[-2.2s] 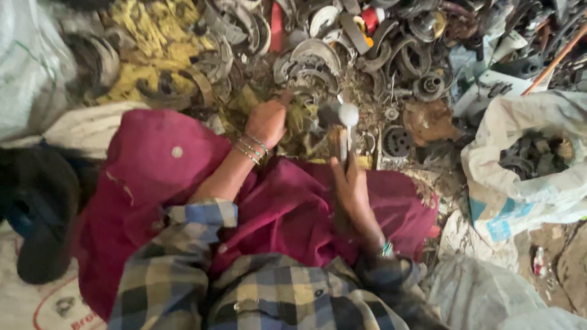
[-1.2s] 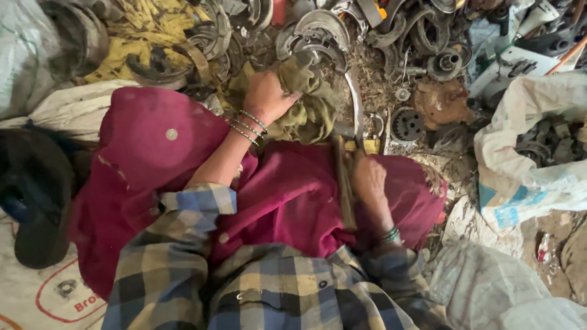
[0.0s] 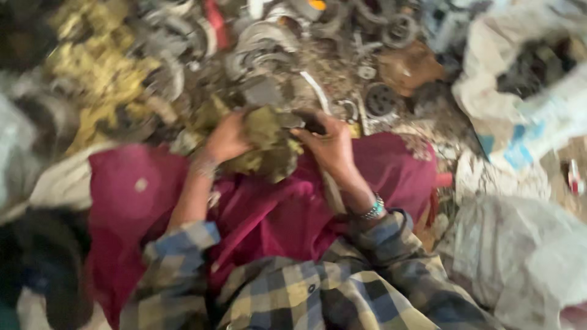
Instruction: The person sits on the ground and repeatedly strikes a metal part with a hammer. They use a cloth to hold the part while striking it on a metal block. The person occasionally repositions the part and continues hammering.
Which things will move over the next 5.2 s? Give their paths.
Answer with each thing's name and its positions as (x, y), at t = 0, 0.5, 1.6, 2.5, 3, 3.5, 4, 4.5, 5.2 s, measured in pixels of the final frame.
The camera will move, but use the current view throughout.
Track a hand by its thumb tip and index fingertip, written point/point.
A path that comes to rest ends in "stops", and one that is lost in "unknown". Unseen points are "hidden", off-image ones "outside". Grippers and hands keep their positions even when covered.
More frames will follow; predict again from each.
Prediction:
olive-green cloth: (261, 142) (224, 121) (354, 123) (342, 132) (344, 129) (344, 131) (342, 135) (341, 135) (337, 132)
shiny silver brake shoe: hidden hidden hidden hidden hidden (178, 32) (178, 32) (178, 32) (189, 52)
dull grey brake shoe: (290, 120) (435, 62) hidden hidden hidden hidden hidden hidden hidden
dark curved metal piece: (312, 121) (455, 92) hidden hidden hidden hidden hidden hidden hidden
left hand: (261, 141)/(262, 110) (199, 109)/(199, 89) (218, 132)/(205, 127) (237, 160)/(235, 162) (224, 145)/(225, 141) (133, 13)/outside (148, 15)/(123, 10) (160, 31)/(134, 25) (174, 60)/(137, 38)
right hand: (293, 129)/(297, 107) (465, 87)/(454, 86) (381, 116)/(370, 107) (372, 119)/(359, 114) (368, 119)/(356, 116) (368, 120)/(357, 117) (366, 126)/(353, 121) (362, 127)/(350, 123) (360, 123)/(348, 118)

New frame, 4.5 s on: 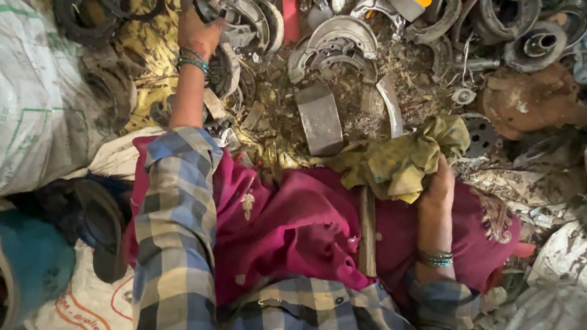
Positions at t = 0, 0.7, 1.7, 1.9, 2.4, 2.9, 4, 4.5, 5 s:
olive-green cloth: (411, 159) (407, 155) (402, 152) (402, 150) (397, 153) (317, 205) (368, 170) (369, 163) (298, 156)
shiny silver brake shoe: (246, 23) (250, 49) (254, 90) (264, 95) (280, 104) (333, 131) (398, 139) (411, 136) (322, 140)
left hand: (224, 22)/(199, 16) (234, 60)/(199, 37) (235, 82)/(233, 53) (247, 86)/(246, 54) (281, 101)/(276, 64) (328, 127)/(311, 98) (340, 181)/(347, 172) (361, 182)/(361, 147) (319, 176)/(315, 158)
right hand: (441, 155)/(426, 146) (440, 149)/(424, 140) (432, 144)/(419, 136) (429, 143)/(420, 132) (426, 147)/(411, 135) (321, 210)/(335, 204) (363, 182)/(360, 166) (360, 157)/(378, 148) (310, 208)/(330, 161)

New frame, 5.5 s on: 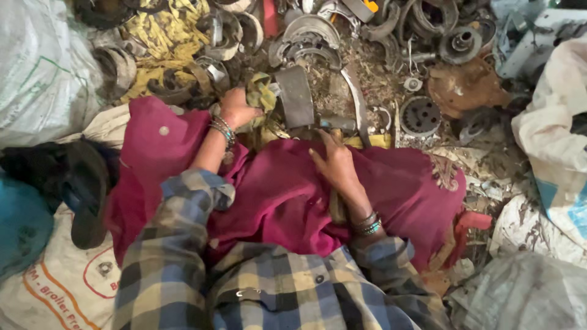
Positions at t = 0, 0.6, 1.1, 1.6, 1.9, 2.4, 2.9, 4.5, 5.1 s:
wooden-handled hammer: (337, 160) (337, 160) (337, 160) (337, 160) (337, 160) (330, 155) (333, 162) (360, 69) (336, 68)
olive-green cloth: (260, 96) (244, 88) (244, 70) (247, 75) (269, 80) (279, 87) (274, 85) (294, 91) (293, 91)
heavy grey metal block: (294, 96) (295, 82) (305, 84) (298, 75) (297, 81) (301, 98) stops
shiny silver brake shoe: (273, 89) (250, 66) (252, 62) (254, 57) (281, 73) (291, 82) (288, 81) hidden hidden
left hand: (261, 113)/(253, 99) (254, 96)/(248, 83) (254, 84)/(246, 68) (259, 87)/(249, 74) (274, 97)/(265, 79) (269, 99)/(265, 87) (274, 99)/(271, 79) (283, 104)/(278, 94) (282, 107)/(278, 97)
right hand: (311, 151)/(321, 127) (288, 99)/(307, 61) (316, 88)/(343, 68) (282, 83)/(311, 49) (291, 111)/(320, 59) (338, 159)/(339, 156) (334, 161)/(339, 159) (396, 119)/(424, 87) (381, 85)/(397, 80)

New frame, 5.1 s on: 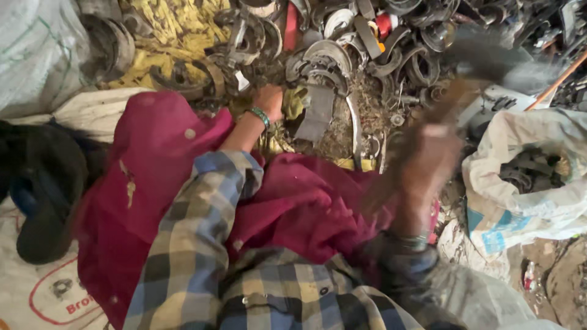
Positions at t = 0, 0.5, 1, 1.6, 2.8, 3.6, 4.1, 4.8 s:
wooden-handled hammer: (454, 105) (352, 144) (412, 143) (507, 158) (504, 145) (500, 146) (489, 117) (478, 104)
right hand: (420, 121)/(426, 120) (351, 141)/(353, 140) (373, 141)/(384, 137) (416, 130)/(423, 127) (533, 140)/(533, 125) (394, 125)/(407, 119) (477, 121)/(481, 117) (455, 126)/(443, 125)

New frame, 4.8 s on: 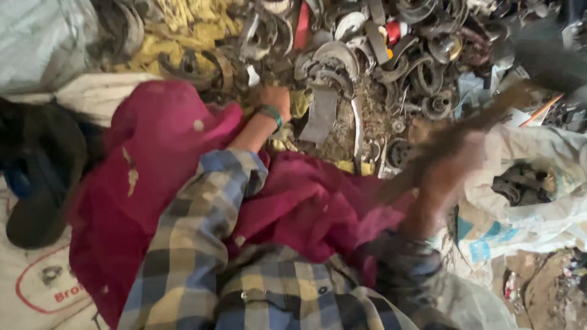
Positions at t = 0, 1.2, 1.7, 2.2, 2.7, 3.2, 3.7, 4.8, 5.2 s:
wooden-handled hammer: (486, 119) (359, 128) (506, 166) (527, 156) (400, 119) (340, 139) (525, 163) (417, 112) (497, 160)
left hand: (285, 111)/(283, 104) (281, 99)/(279, 97) (285, 115)/(284, 109) stops
right hand: (462, 138)/(449, 136) (348, 138)/(360, 138) (429, 149)/(451, 141) (463, 139)/(481, 135) (387, 134)/(389, 135) (369, 145)/(372, 141) (470, 151)/(482, 146) (399, 136)/(401, 132) (378, 152)/(380, 144)

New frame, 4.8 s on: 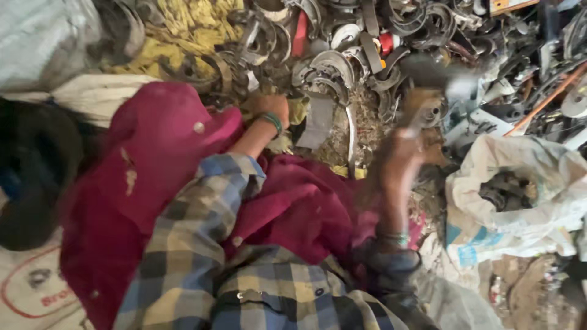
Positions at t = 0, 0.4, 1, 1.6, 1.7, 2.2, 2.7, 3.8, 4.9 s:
wooden-handled hammer: (415, 119) (492, 168) (533, 168) (534, 173) (534, 181) (355, 155) (337, 171) stops
olive-green cloth: (296, 111) (299, 112) (300, 116) (297, 111) (297, 113) (291, 107) (277, 98) (269, 110) (277, 121)
shiny silver brake shoe: hidden hidden hidden hidden hidden hidden (294, 86) (287, 119) (299, 105)
left hand: (282, 116)/(281, 110) (282, 119)/(281, 114) (284, 121)/(283, 116) (283, 118)/(282, 112) (282, 118)/(282, 112) (277, 112)/(277, 109) (275, 108)/(263, 92) (268, 116)/(276, 97) (273, 123)/(269, 106)
right hand: (397, 142)/(399, 138) (376, 158)/(378, 150) (409, 155)/(419, 151) (443, 154)/(451, 148) (407, 154)/(416, 149) (355, 162)/(349, 172) (343, 174)/(331, 184) (343, 172)/(333, 179) (343, 171)/(333, 178)

